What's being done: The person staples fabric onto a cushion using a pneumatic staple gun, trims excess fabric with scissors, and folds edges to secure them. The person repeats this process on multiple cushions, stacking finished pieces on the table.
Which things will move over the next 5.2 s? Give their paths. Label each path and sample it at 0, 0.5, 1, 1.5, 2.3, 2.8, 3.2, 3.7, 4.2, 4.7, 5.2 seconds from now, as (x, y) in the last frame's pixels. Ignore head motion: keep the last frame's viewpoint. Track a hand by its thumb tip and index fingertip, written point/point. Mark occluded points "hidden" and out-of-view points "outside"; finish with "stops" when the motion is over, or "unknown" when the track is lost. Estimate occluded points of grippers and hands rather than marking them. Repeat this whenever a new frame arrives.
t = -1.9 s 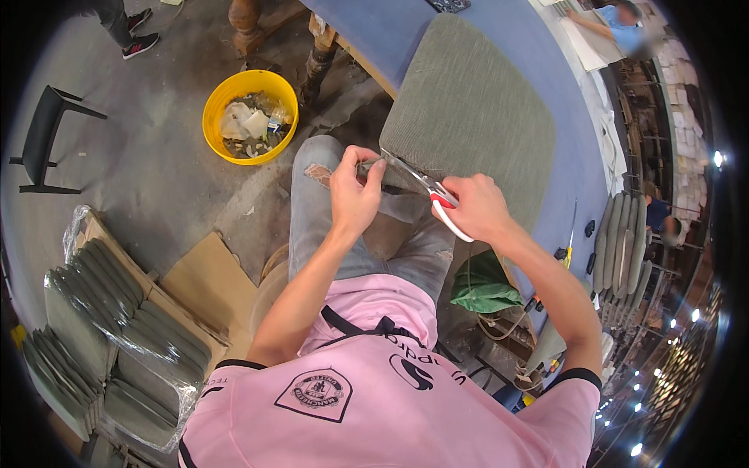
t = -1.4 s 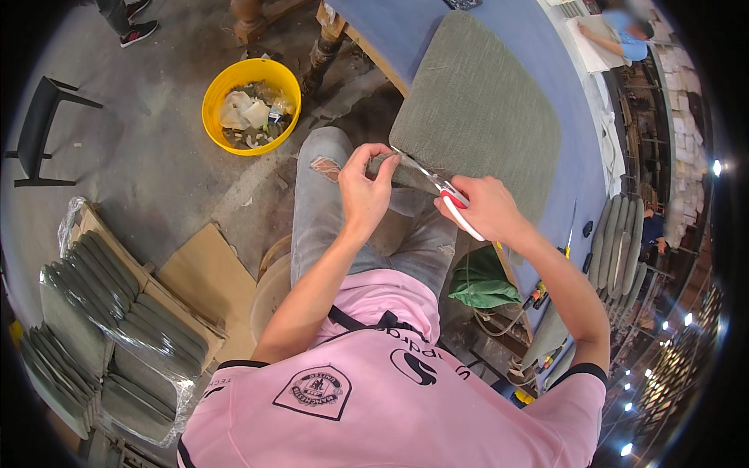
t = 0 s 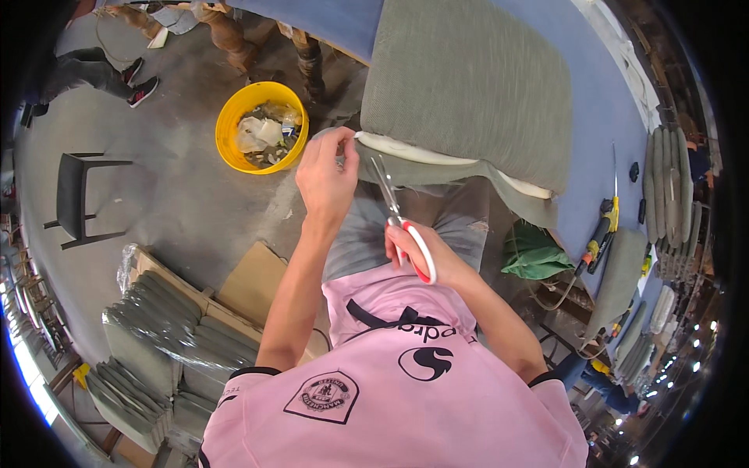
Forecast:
grey-green fabric seat cushion: (466, 99) (473, 100) (475, 97) (477, 97) (477, 97) (477, 99) (475, 95) (474, 96) (478, 103) (478, 103) (482, 98)
red and white scissors: (398, 222) (392, 207) (383, 200) (384, 196) (387, 248) (364, 230) (363, 215) (358, 197) (479, 264) (516, 268) (491, 254)
left hand: (349, 143)/(350, 134) (359, 146)/(359, 135) (353, 148)/(352, 142) (338, 150)/(339, 147) (322, 140)/(323, 139) (350, 176)/(336, 192) (352, 178)/(338, 195) (344, 177)/(333, 195) (281, 105)/(270, 111) (543, 215)/(521, 205) (532, 204)/(513, 203)
right hand: (389, 228)/(395, 250) (381, 208)/(386, 235) (370, 204)/(386, 228) (369, 201)/(387, 226) (380, 253)/(373, 286) (353, 232)/(350, 258) (355, 218)/(347, 249) (348, 199)/(350, 230) (471, 273)/(469, 282) (509, 268)/(495, 273) (498, 253)/(462, 264)

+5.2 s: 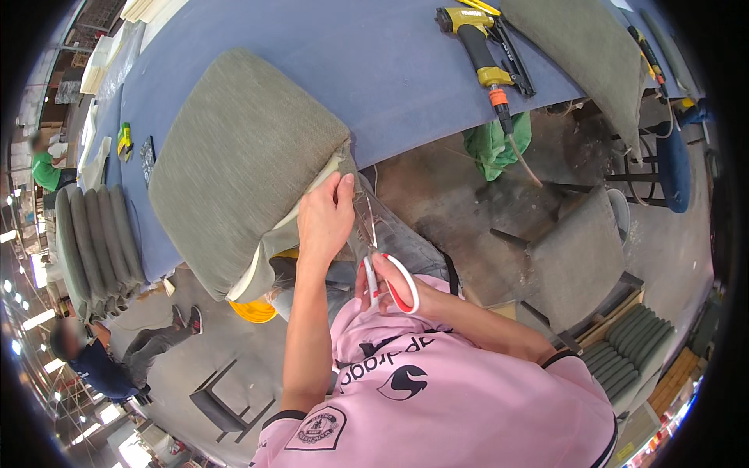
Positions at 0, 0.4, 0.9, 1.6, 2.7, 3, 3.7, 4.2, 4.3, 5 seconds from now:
grey-green fabric seat cushion: (248, 170) (246, 171) (249, 173) (252, 215) (254, 218) (254, 218) (259, 209) stops
red and white scissors: (377, 252) (364, 234) (362, 231) (404, 266) (425, 235) (418, 242) (417, 232) (412, 236) (410, 237) (414, 219)
left hand: (346, 177)/(340, 197) (346, 188)/(336, 208) (346, 211)/(339, 229) (326, 292)/(317, 305) (326, 279)/(325, 277) (331, 267)/(337, 258) (340, 242)/(350, 235) stops
right hand: (372, 249)/(361, 288) (355, 238)/(350, 262) (355, 231)/(347, 260) (403, 287)/(414, 267) (425, 261)/(433, 244) (419, 270)/(433, 252) (418, 264)/(440, 245) (407, 265)/(435, 251) (405, 265)/(434, 250) (413, 247)/(428, 222)

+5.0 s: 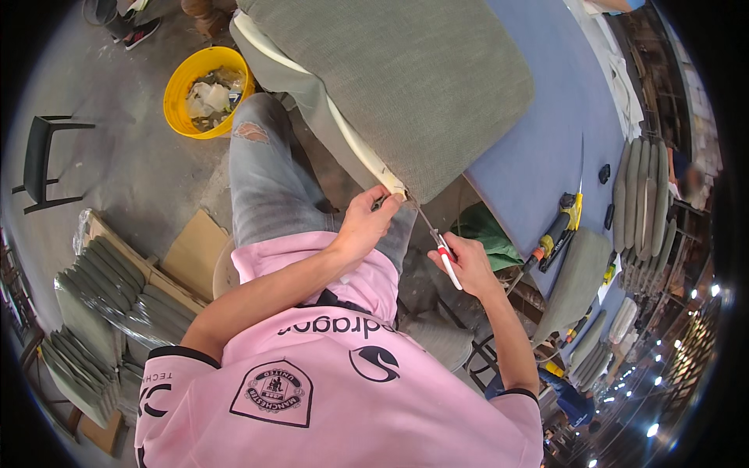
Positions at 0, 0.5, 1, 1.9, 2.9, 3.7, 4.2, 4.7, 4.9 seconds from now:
grey-green fabric seat cushion: (392, 84) (391, 85) (385, 79) (398, 54) outside (580, 23) (578, 25) (581, 57) (564, 43)
red and white scissors: (438, 240) (455, 238) (455, 224) (541, 171) stops
left hand: (401, 196)/(403, 196) (401, 200)/(400, 206) (406, 202)/(405, 208) (327, 150)/(319, 153) (666, 147)/(691, 143) (673, 174)/(698, 170) (676, 165)/(699, 167) (670, 200)/(678, 162) (676, 184)/(683, 132)
right hand: (427, 256)/(449, 255) (447, 254)/(474, 251) (447, 239)/(480, 238) (435, 184)/(445, 136) (659, 149)/(687, 161) (665, 176)/(677, 171) (665, 175)/(673, 184) (658, 218)/(676, 191) (599, 154)/(606, 154)

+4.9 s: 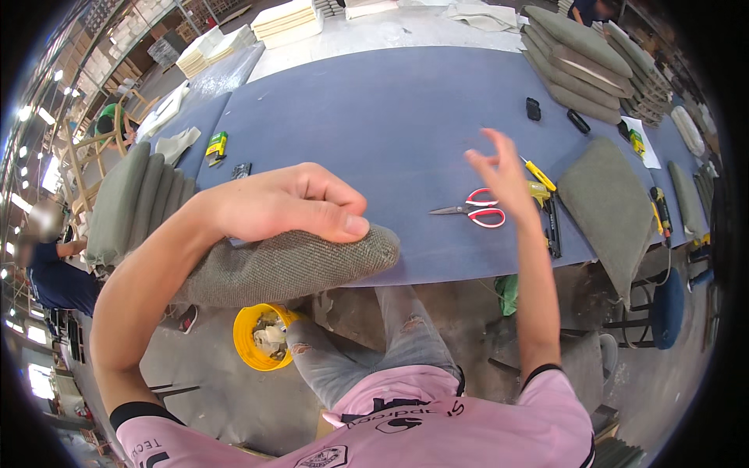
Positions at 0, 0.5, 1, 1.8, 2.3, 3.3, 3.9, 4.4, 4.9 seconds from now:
grey-green fabric seat cushion: (281, 263) (270, 227) (280, 220) (274, 234) (273, 246) (308, 344) (332, 303) (331, 304) (332, 295)
yellow and blue screwdriver: (535, 171) (512, 118) (634, 303) (317, 65) (294, 187) (527, 214) (434, 225) stops
yellow and black pneumatic staple gun: (545, 213) (545, 213) (545, 213) (545, 213) (545, 213) (545, 213) (544, 212) (463, 302) (450, 293)
left hand: (366, 232)/(307, 230) (354, 168)/(316, 171) (369, 161)/(347, 172) (382, 146)/(381, 172) (383, 165)/(388, 189) (412, 319)/(376, 328) (430, 268)/(414, 268) stops
right hand: (471, 154)/(484, 134) (509, 116)/(510, 109) (642, 324)/(638, 294) outside (326, 162)/(293, 106) (538, 191)/(532, 179) (531, 219)/(544, 195) (458, 316)/(462, 293) (452, 317)/(454, 294)

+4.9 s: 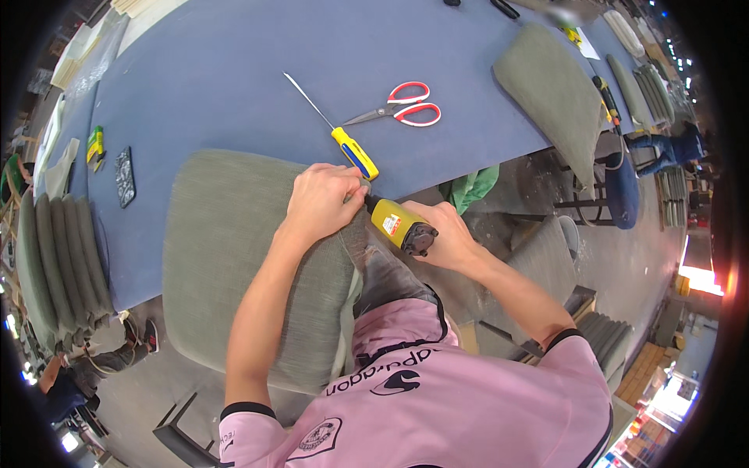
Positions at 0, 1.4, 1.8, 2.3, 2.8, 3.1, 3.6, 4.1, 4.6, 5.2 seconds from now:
grey-green fabric seat cushion: (260, 269) (236, 306) (125, 436) (111, 428) (100, 418) (102, 425) (112, 437) (121, 440) (167, 441) outside
yellow and black pneumatic staple gun: (401, 227) (463, 94) stops
left hand: (362, 192)/(346, 197) (244, 381)/(168, 388) (161, 410)/(105, 420) (126, 414)/(95, 405) (117, 412)/(112, 420) (117, 405)/(107, 414) (110, 415)/(107, 417) (124, 434)/(110, 430) (160, 439)/(145, 440) unknown
right hand: (407, 246)/(401, 218) outside/(269, 31) unknown

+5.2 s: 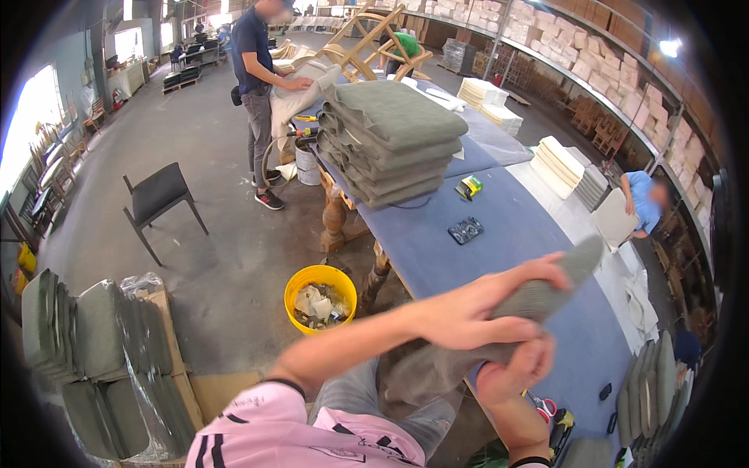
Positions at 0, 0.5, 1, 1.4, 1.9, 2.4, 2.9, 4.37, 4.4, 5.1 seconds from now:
grey-green fabric seat cushion: (486, 333) (471, 290) (478, 301) (490, 294) (487, 294) (524, 302) (517, 323) (512, 337) (513, 337) (510, 312)
yellow and blue screwdriver: (522, 388) (522, 388) (522, 388) (522, 388) (522, 388) (518, 387) (563, 361) (603, 346) (611, 345) (674, 381)
left hand: (530, 332)/(559, 280) (574, 302)/(559, 308) (571, 324)/(559, 321) (592, 316)/(588, 317) (577, 313)/(566, 311) (574, 323)/(567, 307) (560, 342)/(558, 321) (541, 366)/(547, 345) (544, 364)/(550, 343) (565, 348)/(553, 327)
right hand: (532, 339)/(521, 330) (549, 318)/(535, 313) (535, 348)/(532, 325) (575, 320)/(560, 321) (567, 323)/(554, 330) (536, 357)/(540, 361) (580, 355)/(573, 355) (624, 336)/(608, 331) (637, 340)/(626, 332) (676, 388)/(679, 361)

